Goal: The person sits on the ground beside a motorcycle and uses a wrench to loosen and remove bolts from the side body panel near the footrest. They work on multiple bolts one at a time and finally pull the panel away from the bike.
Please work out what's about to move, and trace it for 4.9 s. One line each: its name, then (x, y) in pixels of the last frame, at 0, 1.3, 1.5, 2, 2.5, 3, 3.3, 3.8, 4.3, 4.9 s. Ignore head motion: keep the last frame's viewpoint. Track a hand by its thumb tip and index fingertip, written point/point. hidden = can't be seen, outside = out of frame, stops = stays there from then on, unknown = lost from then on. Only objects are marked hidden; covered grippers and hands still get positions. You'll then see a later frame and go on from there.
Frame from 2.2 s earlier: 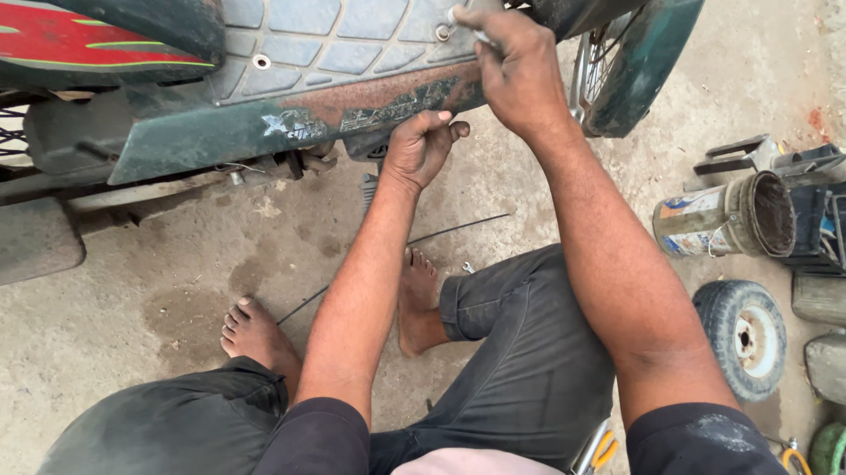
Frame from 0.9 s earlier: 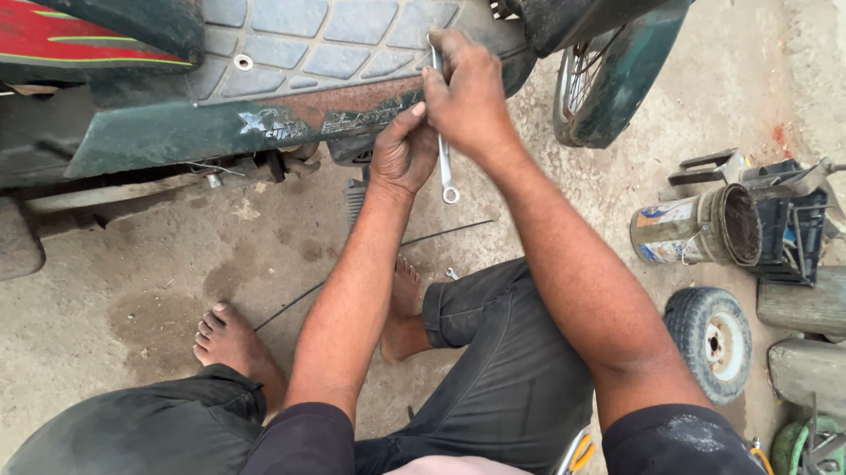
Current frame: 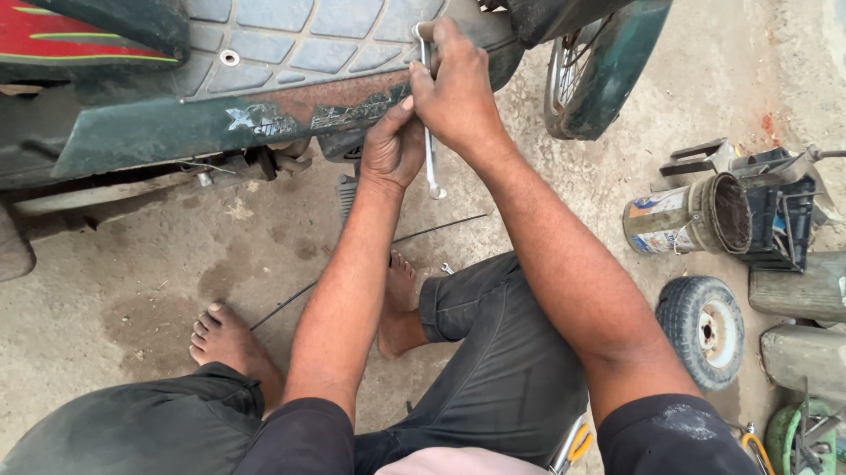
silver ring wrench: (428, 113) (429, 113) (473, 92) (433, 113) (488, 74) (490, 59) (459, 100) (430, 113) (461, 101) (492, 76)
left hand: (409, 99)/(424, 81) (411, 104)/(422, 94) (411, 109)/(420, 89) (415, 106)/(429, 96) (417, 105)/(426, 89) (417, 105)/(424, 84) (416, 110)/(426, 89) stops
right hand: (419, 65)/(422, 32) (417, 67)/(418, 36) (432, 57)/(419, 32) (424, 69)/(425, 32) (445, 45)/(428, 17) (449, 43)/(426, 25) (424, 69)/(417, 27) (417, 62)/(417, 25) (438, 68)/(429, 34) (444, 53)/(433, 21)

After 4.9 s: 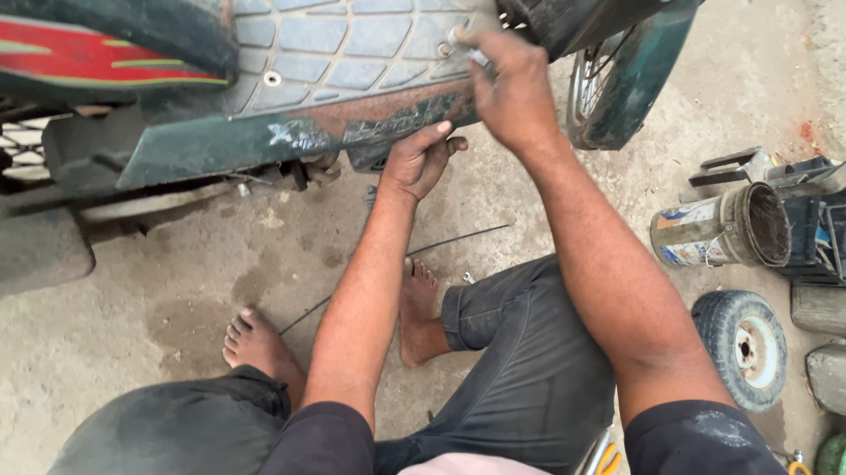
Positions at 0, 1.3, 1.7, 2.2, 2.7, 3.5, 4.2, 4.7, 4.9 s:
silver ring wrench: (516, 87) (509, 87) (462, 126) (462, 126) (458, 124) (440, 127) (448, 128) (472, 122) (472, 123)
right hand: (469, 66)/(458, 36) (472, 67)/(455, 41) (437, 89)/(437, 48) (454, 81)/(455, 41) (446, 86)/(447, 47) (437, 96)/(444, 50) (441, 85)/(442, 47) (456, 90)/(453, 50) (448, 85)/(443, 48)

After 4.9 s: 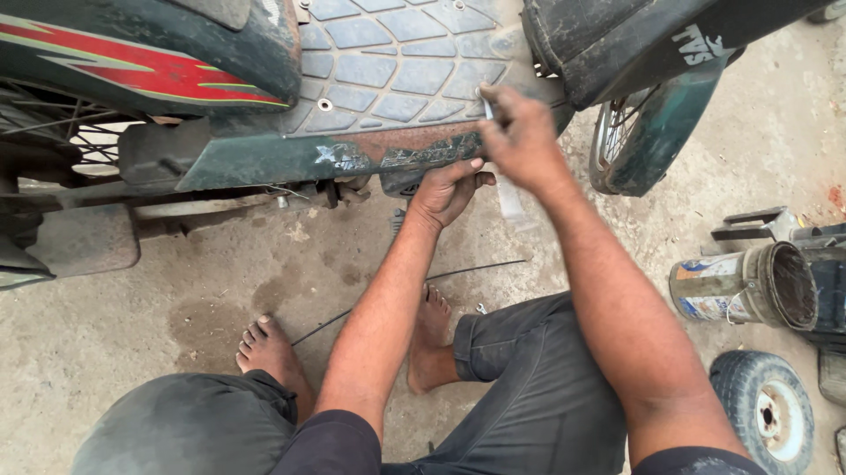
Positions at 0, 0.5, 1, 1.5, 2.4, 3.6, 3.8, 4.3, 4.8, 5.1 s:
silver ring wrench: (501, 160) (485, 161) (534, 139) (543, 124) (486, 164) (560, 135) (541, 134) (545, 115) (507, 156) (552, 115)
left hand: (477, 165)/(484, 144) (477, 162)/(482, 140) (476, 164)/(482, 143) (476, 163)/(482, 141) (475, 164)/(483, 144) (475, 163)/(480, 160) (476, 166)/(483, 158) (500, 141)/(511, 134) (490, 160)/(498, 145) (485, 161)/(491, 154)
right hand: (482, 123)/(480, 90) (480, 126)/(483, 89) (500, 119)/(489, 88) (512, 107)/(492, 82) (479, 132)/(485, 92) (514, 112)/(518, 108) (503, 123)/(502, 109) (520, 98)/(500, 76) (498, 124)/(491, 91) (516, 111)/(494, 84)

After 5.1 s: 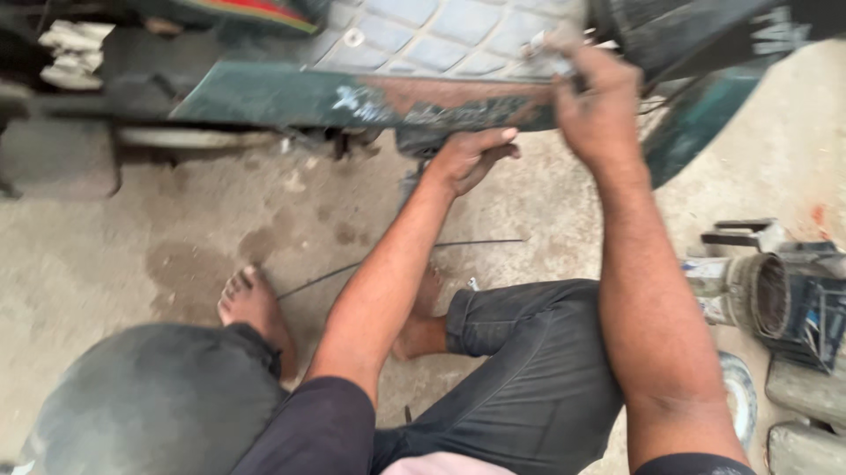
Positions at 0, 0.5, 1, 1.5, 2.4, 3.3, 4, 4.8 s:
silver ring wrench: (598, 90) (602, 105) (525, 135) (548, 124) (569, 117) (588, 107) (585, 102) (583, 111)
right hand: (558, 80)/(542, 46) (559, 86)/(564, 67) (525, 82)/(530, 49) (534, 85)/(531, 58) (541, 85)/(532, 51) (549, 79)/(534, 52) stops

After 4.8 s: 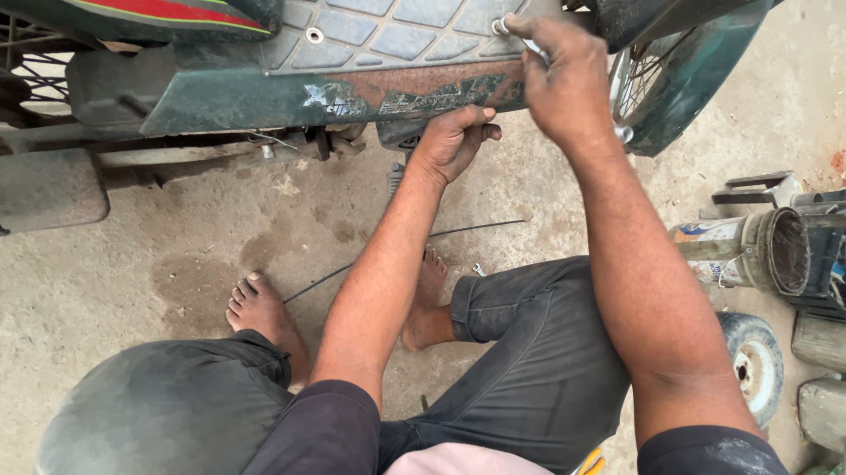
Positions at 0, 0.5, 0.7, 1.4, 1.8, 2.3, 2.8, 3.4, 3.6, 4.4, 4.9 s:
silver ring wrench: (566, 79) (568, 69) (555, 84) (513, 109) (512, 107) (568, 69) (520, 104) (551, 93) (516, 108) (491, 108) (573, 67)
right hand: (522, 46)/(508, 20) (531, 48)/(509, 17) (527, 54)/(510, 16) (504, 63)/(510, 23) (500, 65)/(502, 26) (527, 42)/(513, 13) (497, 68)/(496, 30) (528, 52)/(519, 20) (501, 62)/(505, 26) (496, 61)/(505, 29) (531, 41)/(514, 13)

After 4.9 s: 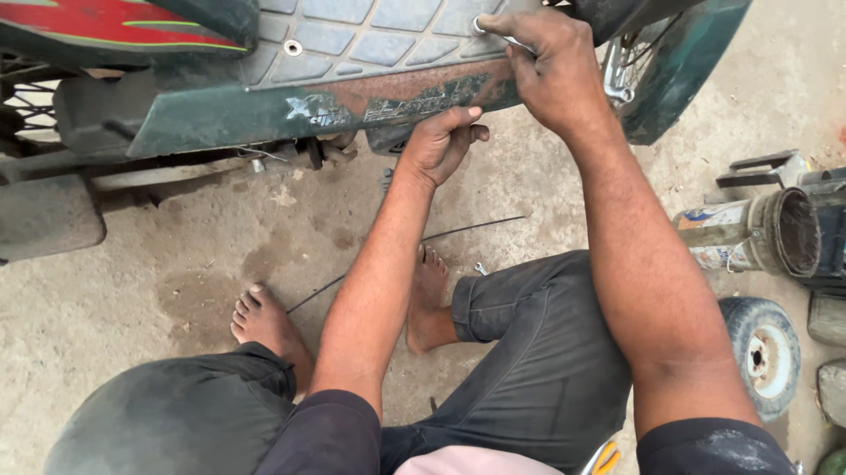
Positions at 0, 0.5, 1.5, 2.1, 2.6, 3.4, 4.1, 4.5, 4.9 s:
silver ring wrench: (555, 61) (493, 108) (521, 52) (525, 52) (522, 52) (527, 53) (528, 58) (517, 52) (508, 51)
left hand: (473, 110)/(478, 105) (470, 111)/(480, 106) (458, 93)/(474, 86) stops
right hand: (512, 37)/(491, 11) (484, 74)/(486, 25) (470, 10)/(498, 16) (468, 24)/(491, 33) (467, 21)/(491, 26) (464, 23)/(491, 31) (472, 23)/(494, 36) (471, 30)/(492, 22) (469, 35)/(482, 29)

